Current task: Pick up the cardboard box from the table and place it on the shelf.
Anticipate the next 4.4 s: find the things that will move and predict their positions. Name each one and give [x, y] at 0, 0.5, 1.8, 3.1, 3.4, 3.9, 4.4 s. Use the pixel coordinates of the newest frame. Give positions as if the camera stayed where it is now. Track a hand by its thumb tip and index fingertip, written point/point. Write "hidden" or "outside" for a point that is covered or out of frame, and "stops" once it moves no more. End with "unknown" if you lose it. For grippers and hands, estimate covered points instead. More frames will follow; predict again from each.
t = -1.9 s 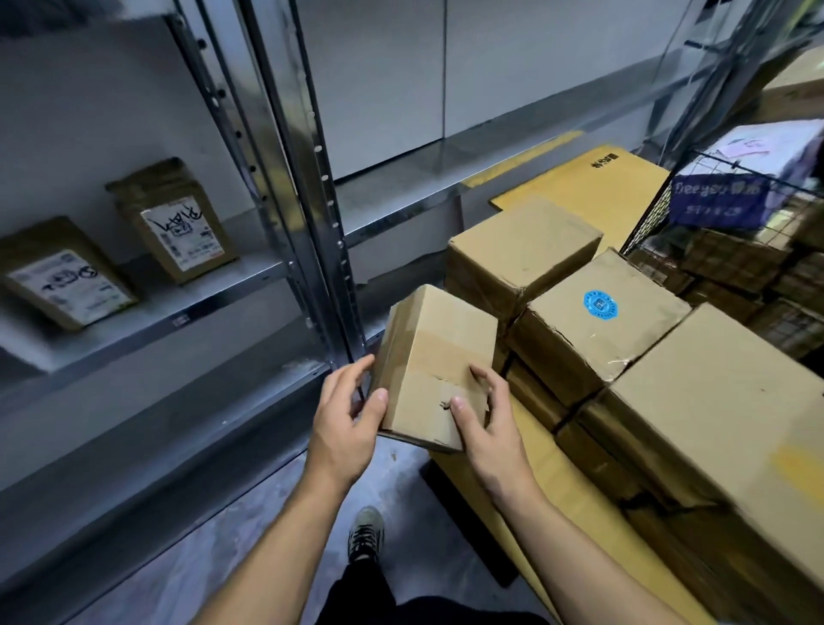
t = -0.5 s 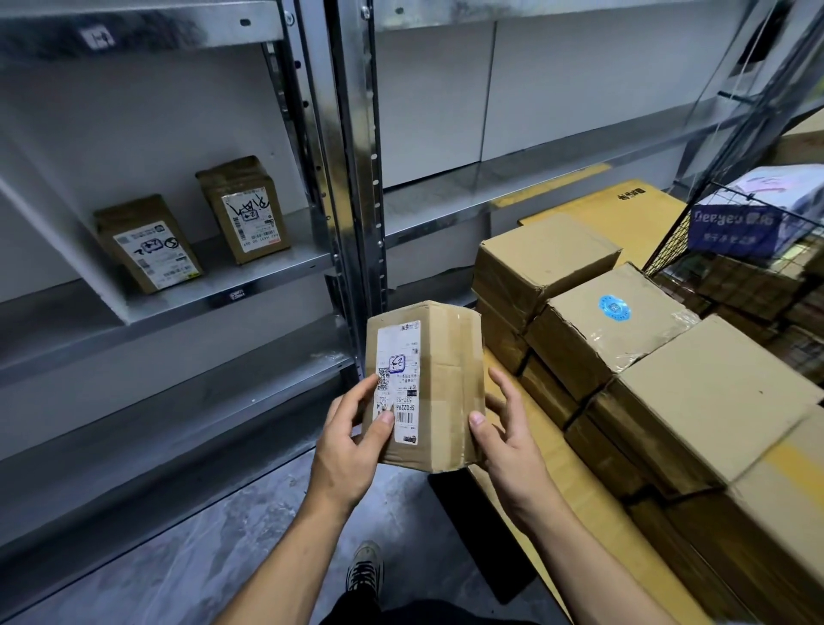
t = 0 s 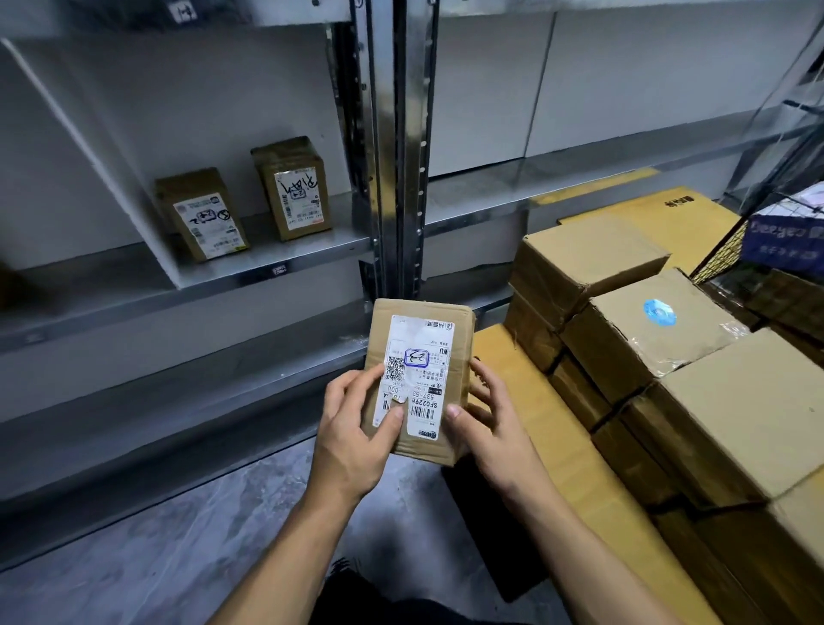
small cardboard box with QR label: [417, 379] [210, 396] outside [40, 226] stops
left hand: [401, 411]/[388, 368] [206, 433]/[180, 394] outside outside outside outside [133, 422]/[152, 375]
right hand: [445, 410]/[465, 359] [241, 422]/[259, 360] [28, 273]/[51, 226] [64, 253]/[107, 215] [63, 280]/[95, 264] [44, 390]/[81, 367] [234, 424]/[269, 402]

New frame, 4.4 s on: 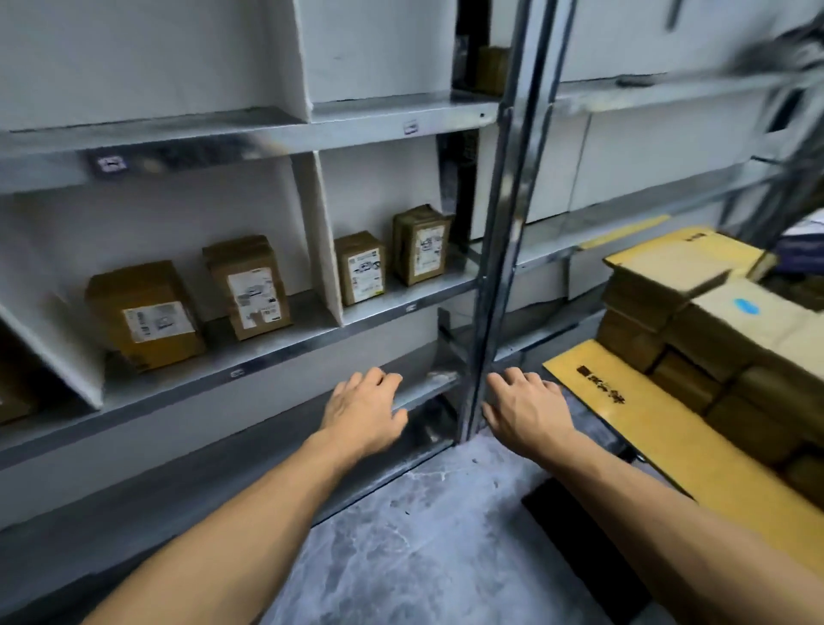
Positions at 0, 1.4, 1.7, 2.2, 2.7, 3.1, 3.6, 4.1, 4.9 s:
cardboard box with yellow tape: hidden outside outside outside outside outside outside outside [809, 362]
left hand: [405, 405]/[399, 374] outside outside outside outside outside outside outside [794, 409]/[771, 349]
right hand: [479, 400]/[491, 386] outside outside outside outside outside outside outside outside

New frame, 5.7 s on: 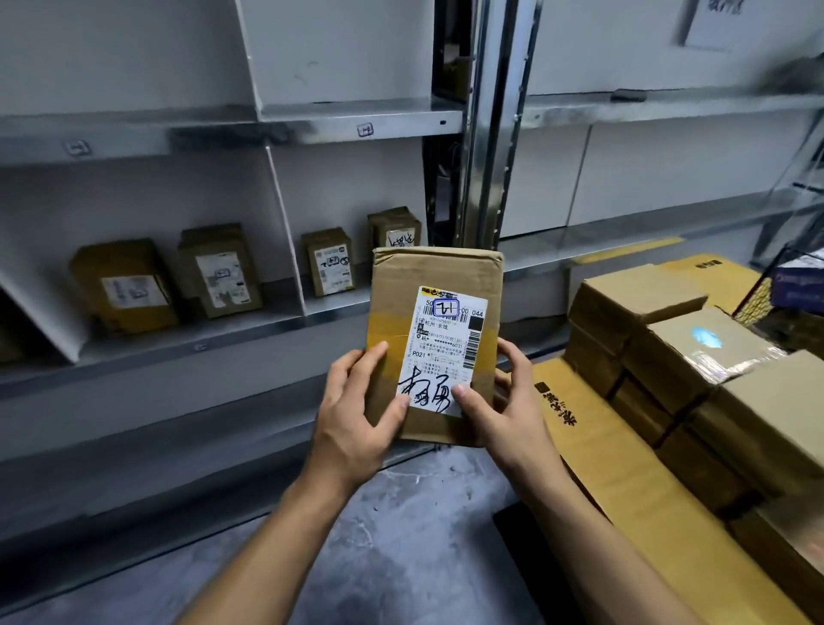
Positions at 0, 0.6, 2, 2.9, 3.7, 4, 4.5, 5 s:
cardboard box with yellow tape: [433, 345] [418, 255] [329, 35] outside outside outside outside outside
left hand: [404, 396]/[384, 342] [390, 303]/[371, 260] [274, 159]/[261, 126] outside outside outside outside outside
right hand: [452, 389]/[490, 338] [431, 292]/[461, 254] [348, 84]/[375, 47] outside outside outside outside outside

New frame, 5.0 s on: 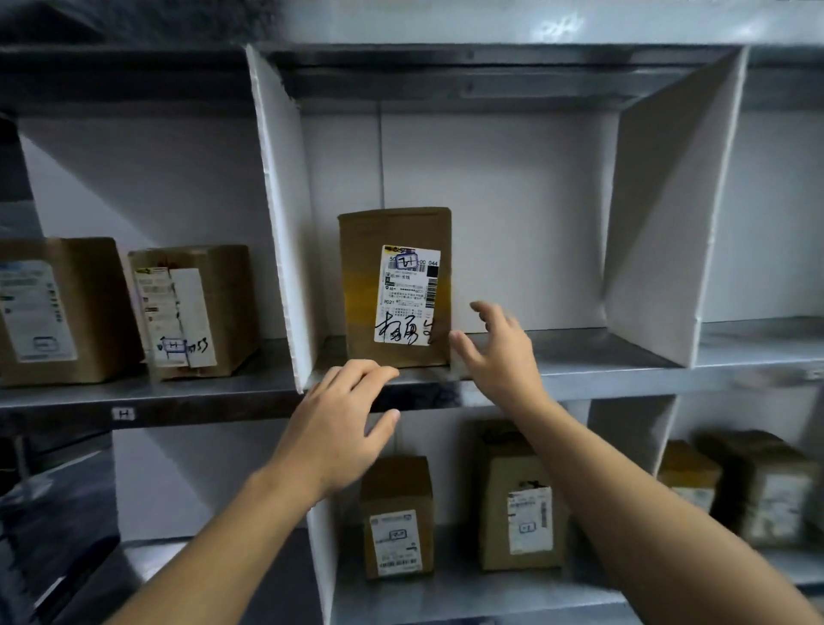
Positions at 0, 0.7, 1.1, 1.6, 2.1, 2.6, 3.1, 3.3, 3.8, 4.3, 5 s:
left hand: [398, 407]/[398, 369] outside outside outside outside unknown
right hand: [451, 330]/[470, 302] outside outside unknown

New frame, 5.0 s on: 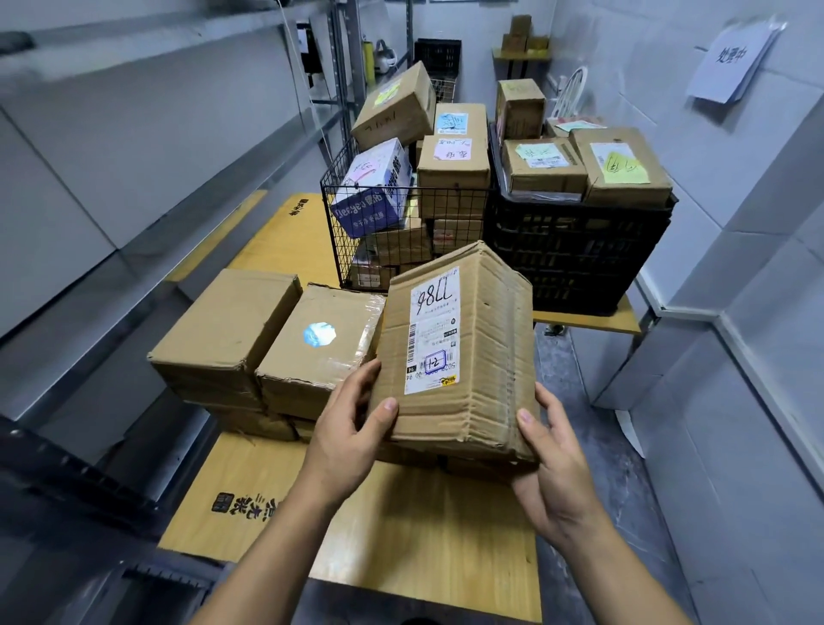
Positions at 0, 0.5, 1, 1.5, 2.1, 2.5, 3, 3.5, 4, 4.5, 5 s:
creased cardboard box marked 7786: [453, 352] [396, 373] [165, 567] hidden hidden hidden hidden hidden hidden hidden hidden
left hand: [391, 401]/[381, 359] [350, 438]/[320, 380] outside/[69, 622] unknown
right hand: [515, 416]/[516, 379] [470, 424]/[466, 380] [266, 618]/[280, 493] unknown

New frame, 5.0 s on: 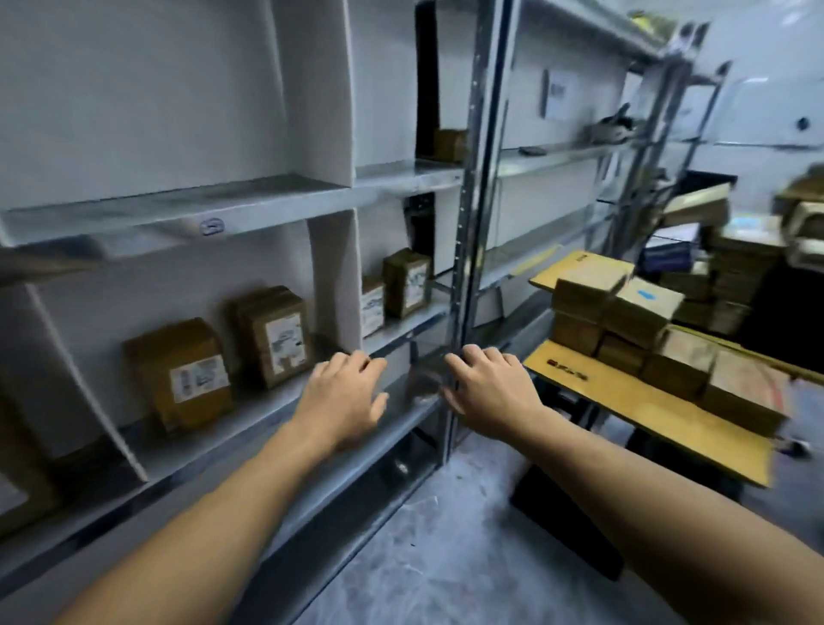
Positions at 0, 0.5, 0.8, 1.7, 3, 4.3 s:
cardboard box with round blue sticker: [640, 311] [640, 311] [640, 311] [640, 311] [682, 304] [684, 299]
left hand: [389, 390]/[385, 355] [579, 395]/[575, 370] [611, 347]/[611, 328] [645, 300]/[646, 291] [669, 280]/[665, 271] [668, 287]/[656, 275]
right hand: [443, 391]/[455, 369] [639, 414]/[649, 402] [660, 366]/[672, 356] [673, 316]/[682, 311] [709, 307]/[717, 305] [724, 298]/[732, 286]

